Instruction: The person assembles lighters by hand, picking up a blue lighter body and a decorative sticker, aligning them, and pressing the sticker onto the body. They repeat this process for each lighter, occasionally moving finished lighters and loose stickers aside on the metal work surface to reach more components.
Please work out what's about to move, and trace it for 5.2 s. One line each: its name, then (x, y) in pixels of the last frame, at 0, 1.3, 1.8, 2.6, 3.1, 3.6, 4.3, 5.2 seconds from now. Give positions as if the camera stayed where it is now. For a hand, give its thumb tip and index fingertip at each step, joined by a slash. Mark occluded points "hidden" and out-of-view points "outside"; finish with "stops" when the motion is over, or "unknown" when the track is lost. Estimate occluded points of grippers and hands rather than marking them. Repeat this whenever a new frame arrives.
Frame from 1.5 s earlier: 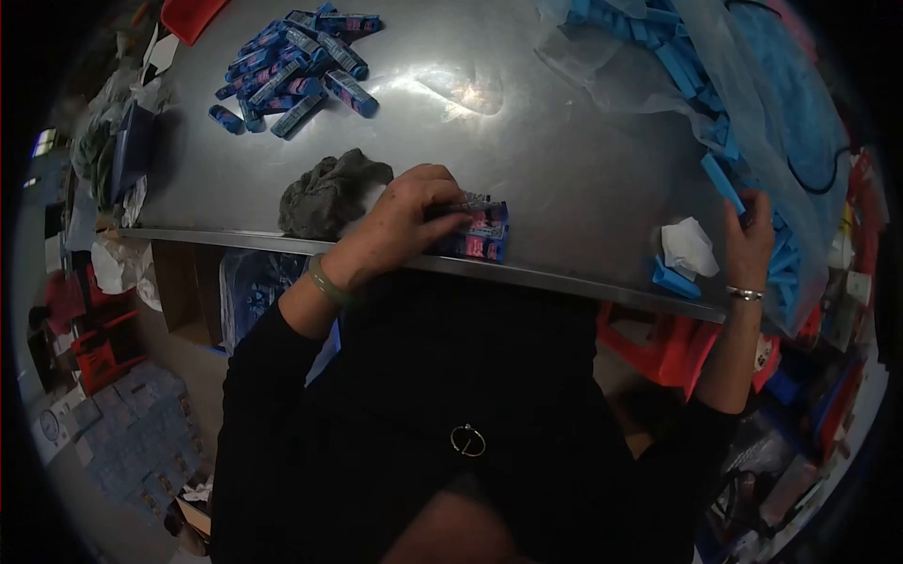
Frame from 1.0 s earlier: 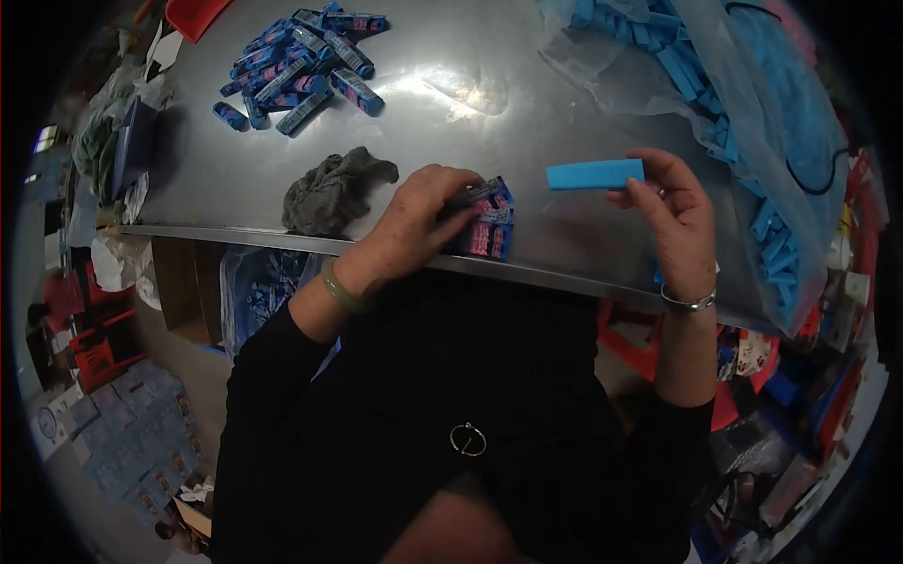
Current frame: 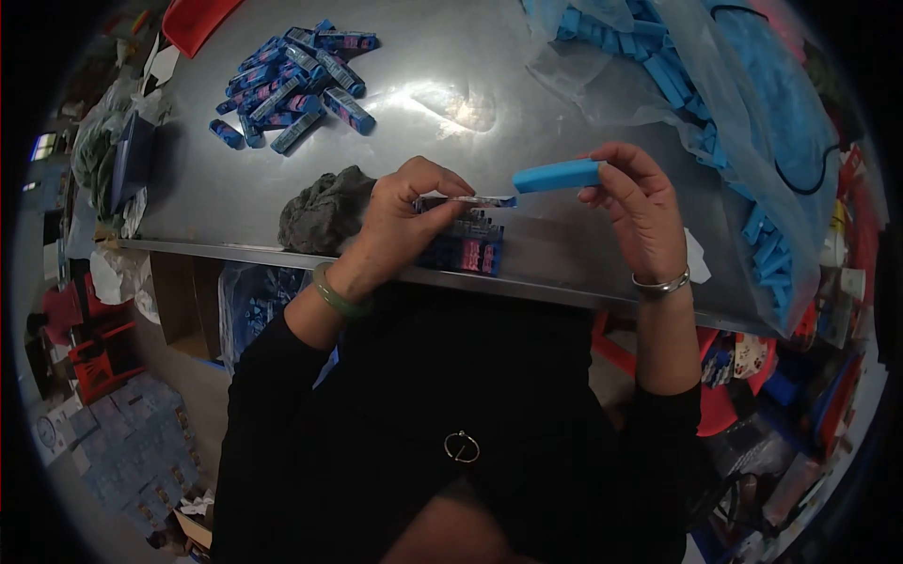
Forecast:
blue lighter body: (559, 176) (514, 206) (509, 218) hidden hidden hidden hidden hidden
printed blue-pink sticker sleeve: (473, 202) (511, 212) (508, 221) hidden hidden hidden hidden hidden
blue lighter body: hidden hidden hidden hidden hidden hidden (691, 201) (562, 214)
printed blue-pink sticker sleeve: hidden hidden hidden hidden (473, 219) (478, 217) (504, 214) (496, 217)
left hand: (466, 207)/(466, 198) (501, 205)/(526, 209) (502, 202)/(534, 218) (448, 221)/(456, 191) (457, 227)/(455, 218) (459, 219)/(462, 211) (478, 214)/(481, 210) (475, 216)/(482, 211)
right hand: (608, 168)/(594, 148) (511, 251)/(536, 165) (496, 265)/(531, 165) (757, 228)/(762, 228) (740, 222)/(752, 228) (743, 215)/(761, 206) (701, 202)/(710, 171) (564, 228)/(550, 201)

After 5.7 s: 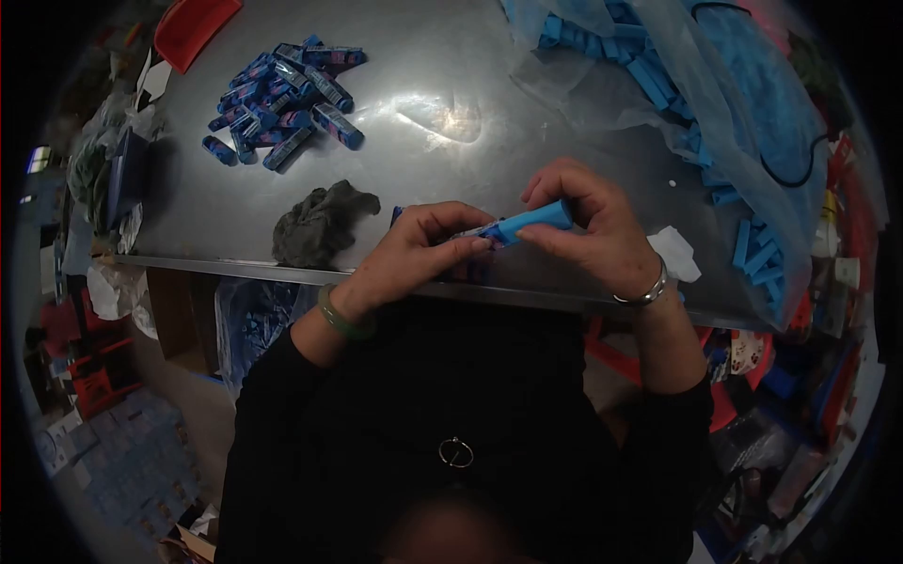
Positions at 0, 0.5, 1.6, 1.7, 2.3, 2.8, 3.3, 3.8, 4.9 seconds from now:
blue lighter body: (741, 243) (741, 243) (741, 243) (741, 243) (739, 233) (600, 204) (544, 201) (530, 197) (493, 226)
printed blue-pink sticker sleeve: hidden hidden hidden hidden (449, 225) (450, 229) (457, 227) (464, 232) (487, 238)
left hand: (484, 247)/(500, 231) (484, 232)/(500, 227) (357, 65)/(349, 48) (320, 55)/(309, 33) (435, 248)/(432, 233) (440, 245)/(438, 237) (432, 227)/(434, 220) (437, 229)/(439, 225) (484, 226)/(502, 226)
right hand: (531, 230)/(532, 211) (545, 211)/(543, 168) (623, 219)/(648, 184) (690, 214)/(704, 201) (735, 247)/(752, 238) (645, 209)/(643, 181) (581, 203)/(576, 175) (582, 167)/(562, 163) (519, 210)/(519, 187)

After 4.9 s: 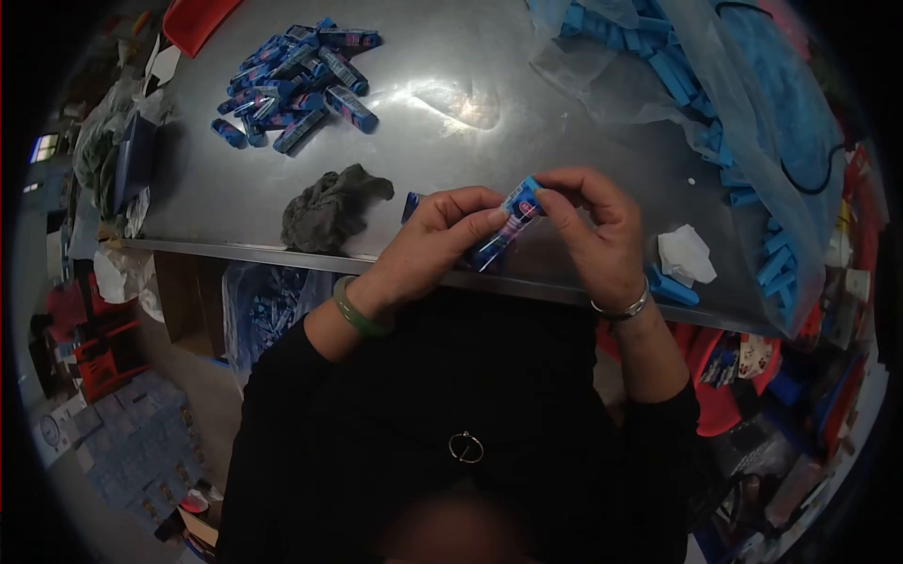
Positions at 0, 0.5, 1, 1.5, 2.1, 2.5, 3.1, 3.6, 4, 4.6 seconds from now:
blue lighter body: (512, 216) (509, 224) (315, 38) hidden hidden hidden hidden hidden hidden hidden
printed blue-pink sticker sleeve: (505, 228) (501, 227) (302, 45) hidden hidden hidden hidden hidden hidden hidden
blue lighter body: hidden hidden hidden hidden (725, 212) (571, 190) (551, 167) (543, 179) (541, 179) (501, 217)
printed blue-pink sticker sleeve: hidden hidden hidden hidden (468, 217) (466, 215) (473, 213) (473, 211) (480, 214) (497, 225)
left hand: (504, 215)/(521, 216) (502, 207)/(530, 215) (315, 44)/(309, 29) (452, 240)/(459, 214) (456, 241)/(458, 228) (455, 221)/(453, 214) (450, 208)/(449, 214) (451, 205)/(450, 211) (461, 208)/(464, 213) (492, 204)/(511, 211)
right hand: (541, 201)/(541, 177) (489, 265)/(529, 172) (710, 219)/(732, 200) (744, 177)/(754, 170) (726, 213)/(743, 190) (607, 178)/(600, 156) (603, 151)/(587, 138) (596, 152)/(573, 143) (582, 153)/(565, 133) (485, 266)/(519, 177)

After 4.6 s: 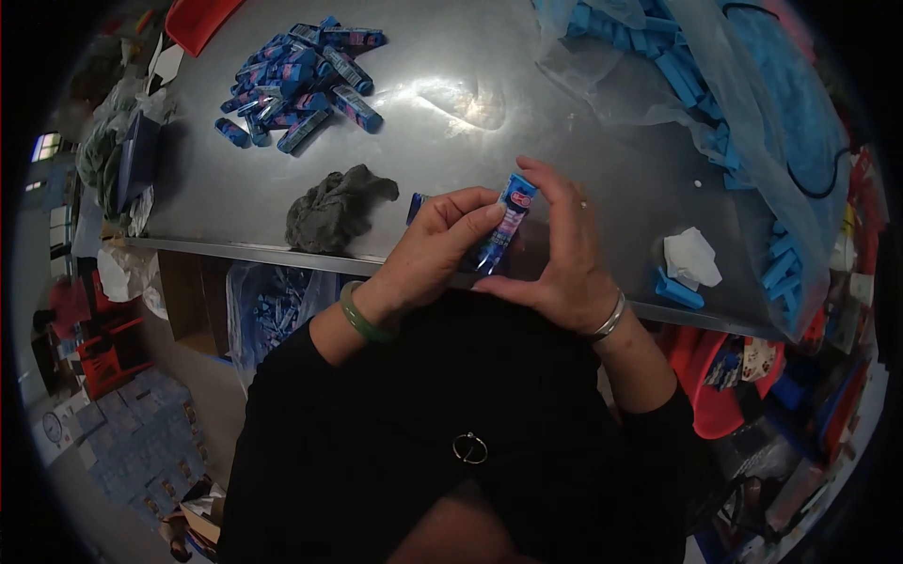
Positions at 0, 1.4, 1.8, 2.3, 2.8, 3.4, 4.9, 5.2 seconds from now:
blue lighter body: hidden hidden (784, 262) (660, 195) (551, 178) (509, 198) hidden hidden
printed blue-pink sticker sleeve: hidden hidden hidden (482, 217) (483, 218) (498, 208) hidden hidden
left hand: (499, 207)/(518, 214) (392, 110)/(385, 82) (466, 244)/(470, 225) (469, 228)/(471, 220) (471, 228)/(475, 218) (494, 227)/(501, 205) (323, 69)/(316, 43) (469, 244)/(478, 220)
right hand: (491, 269)/(526, 180) (775, 262)/(788, 267) (769, 263)/(788, 260) (662, 191)/(681, 159) (573, 160)/(560, 150) (521, 195)/(528, 165) (770, 256)/(780, 244) (763, 266)/(774, 247)

